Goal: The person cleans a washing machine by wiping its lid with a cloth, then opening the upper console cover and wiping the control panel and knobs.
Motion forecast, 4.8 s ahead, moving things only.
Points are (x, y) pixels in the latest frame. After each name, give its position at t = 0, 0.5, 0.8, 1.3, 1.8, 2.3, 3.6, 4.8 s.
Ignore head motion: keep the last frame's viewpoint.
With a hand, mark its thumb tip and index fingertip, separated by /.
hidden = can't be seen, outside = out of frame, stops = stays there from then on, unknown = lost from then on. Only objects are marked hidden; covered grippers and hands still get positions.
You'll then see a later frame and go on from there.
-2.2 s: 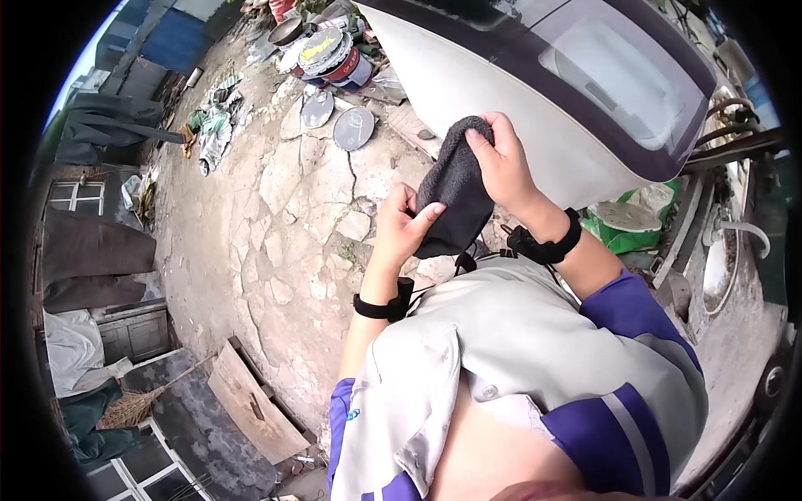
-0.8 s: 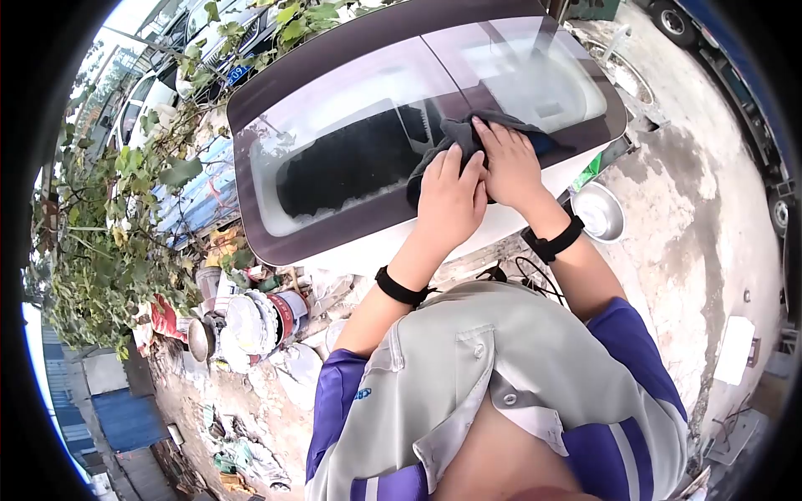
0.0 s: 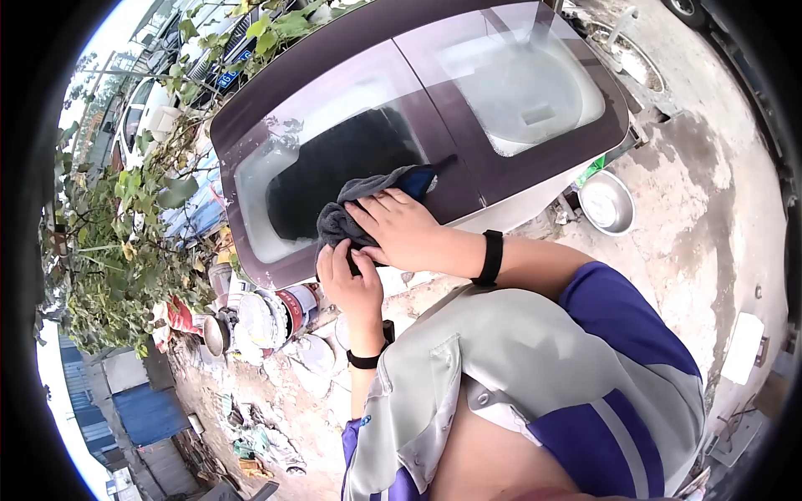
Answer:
dark gray and blue cloth: (363, 210) (540, 132) (547, 142) (361, 189) (399, 188) (370, 184) (299, 111) (225, 162)
left hand: (355, 252)/(348, 240) (538, 188)/(543, 150) (530, 179)/(533, 162) (342, 237)/(343, 227) (401, 236)/(384, 196) (368, 246)/(351, 219) (299, 171)/(304, 175) (228, 172)/(226, 177)
right hand: (364, 249)/(353, 202) (542, 140)/(543, 96) (551, 152)/(557, 108) (390, 212)/(364, 145) (427, 205)/(401, 165) (402, 201)/(371, 168) (321, 122)/(300, 101) (238, 155)/(233, 145)

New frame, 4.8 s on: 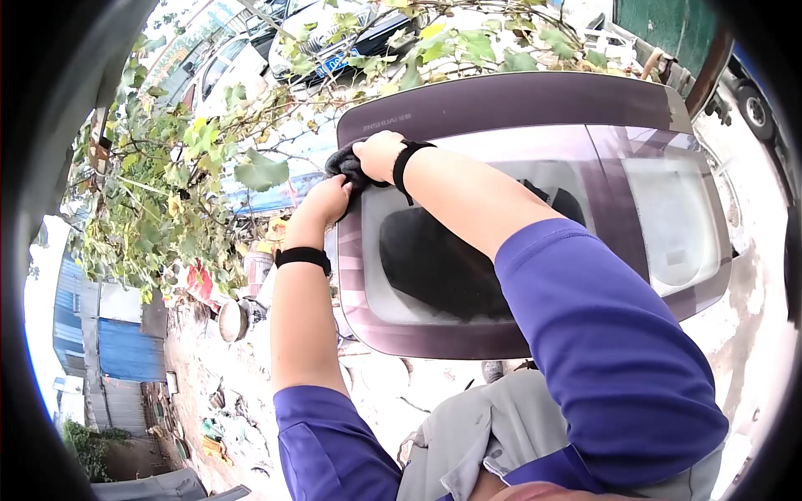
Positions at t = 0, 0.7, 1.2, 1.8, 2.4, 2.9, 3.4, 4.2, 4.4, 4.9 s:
dark gray and blue cloth: (351, 169) (570, 108) (365, 137) (333, 232) (424, 333) (531, 343) (422, 340) (528, 344) (584, 345) (630, 332)
left hand: (352, 184)/(344, 187) (575, 155)/(569, 125) (377, 183)/(372, 168) (340, 282)/(341, 265) (421, 375)/(420, 368) (527, 369)/(521, 350) (409, 350)/(407, 329) (511, 352)/(532, 325) (572, 354)/(598, 329) (626, 349)/(651, 323)
right hand: (373, 169)/(367, 154) (599, 131)/(590, 87) (387, 138)/(360, 115) (362, 230)/(334, 228) (455, 342)/(428, 320) (548, 361)/(542, 337) (434, 362)/(430, 347) (525, 366)/(535, 355) (581, 367)/(597, 351) (628, 357)/(643, 348)

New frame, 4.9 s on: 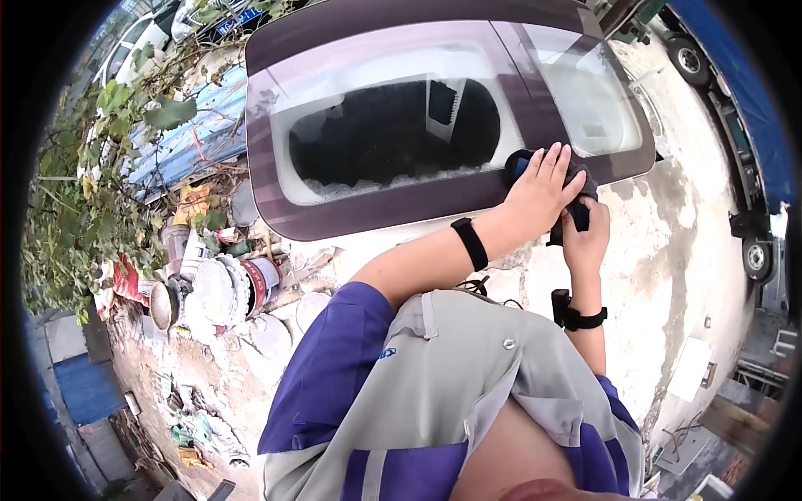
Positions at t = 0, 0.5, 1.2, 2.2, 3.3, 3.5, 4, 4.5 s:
dark gray and blue cloth: (561, 185) (478, 195) (340, 220) (567, 201) (545, 192) (486, 200) (307, 229) (241, 227)
left hand: (562, 202)/(582, 172) (472, 209)/(483, 175) (331, 243)/(333, 212) (553, 207)/(568, 184) (536, 208)/(546, 186) (477, 216)/(487, 195) (304, 249)/(297, 224) (233, 230)/(231, 219)
right hand: (566, 212)/(580, 200) (498, 218)/(506, 197) (361, 244)/(360, 238) (580, 219)/(595, 200) (559, 200)/(567, 184) (510, 210)/(513, 192) (328, 240)/(324, 229) (262, 248)/(255, 239)

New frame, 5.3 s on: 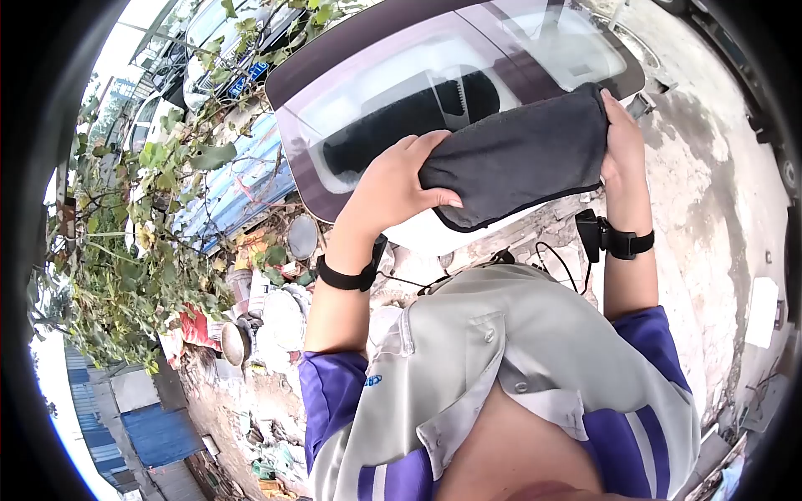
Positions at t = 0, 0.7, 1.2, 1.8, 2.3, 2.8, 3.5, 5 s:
dark gray and blue cloth: (520, 157) (470, 165) (448, 147) (465, 131) (359, 172) (496, 113) (396, 145) (417, 91)
left hand: (456, 187)/(446, 139) (482, 155)/(459, 155) (360, 162)/(352, 148) (467, 167)/(460, 138) (337, 198)/(337, 179) (496, 147)/(497, 125) (399, 186)/(399, 164) (406, 122)/(408, 103)
right hand: (601, 91)/(586, 91) (472, 168)/(472, 141) (510, 102)/(508, 101) (492, 136)/(497, 102) (384, 202)/(374, 162) (515, 105)/(514, 90) (400, 136)/(409, 92) (434, 82)/(427, 56)

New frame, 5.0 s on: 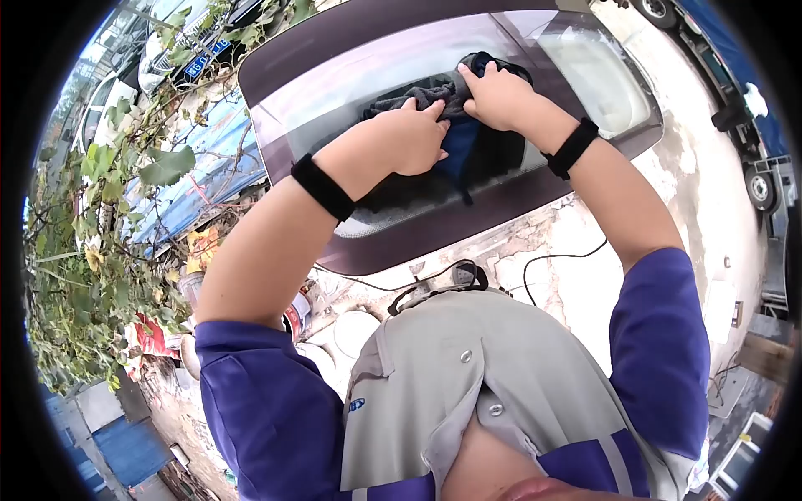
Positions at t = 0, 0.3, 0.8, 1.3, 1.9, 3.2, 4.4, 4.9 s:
dark gray and blue cloth: (451, 110) (462, 115) (446, 85) (448, 65) (499, 103) (442, 37) (250, 117) (393, 59)
left hand: (441, 153)/(439, 124) (448, 171)/(453, 138) (433, 115)/(434, 97) (437, 100)/(441, 77) (489, 151)/(494, 126) (447, 71)/(438, 49) (255, 156)/(266, 131) (379, 102)/(393, 71)
right hand: (471, 102)/(465, 66) (485, 125)/(477, 80) (456, 90)/(477, 55) (458, 70)/(458, 43) (521, 119)/(500, 74) (452, 40)/(459, 13) (274, 105)/(227, 102) (428, 59)/(424, 47)

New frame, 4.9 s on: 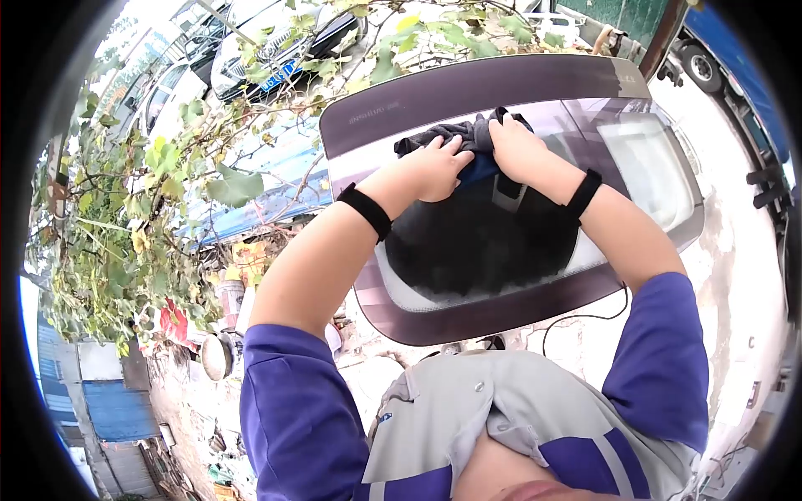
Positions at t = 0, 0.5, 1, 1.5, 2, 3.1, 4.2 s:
dark gray and blue cloth: (470, 143) (429, 109) (420, 134) (447, 112) (458, 106) (468, 107) (470, 103)
left hand: (452, 184)/(469, 155) (433, 152)/(442, 126) (402, 185)/(414, 153) (433, 154)/(447, 127) (440, 145)/(454, 121) (444, 136)/(460, 125) (449, 135)/(466, 122)
right hand: (502, 148)/(499, 134) (456, 110)/(440, 79) (435, 150)/(440, 107) (472, 122)/(470, 105) (477, 120)/(473, 94) (497, 128)/(489, 108) (494, 119)/(481, 95)

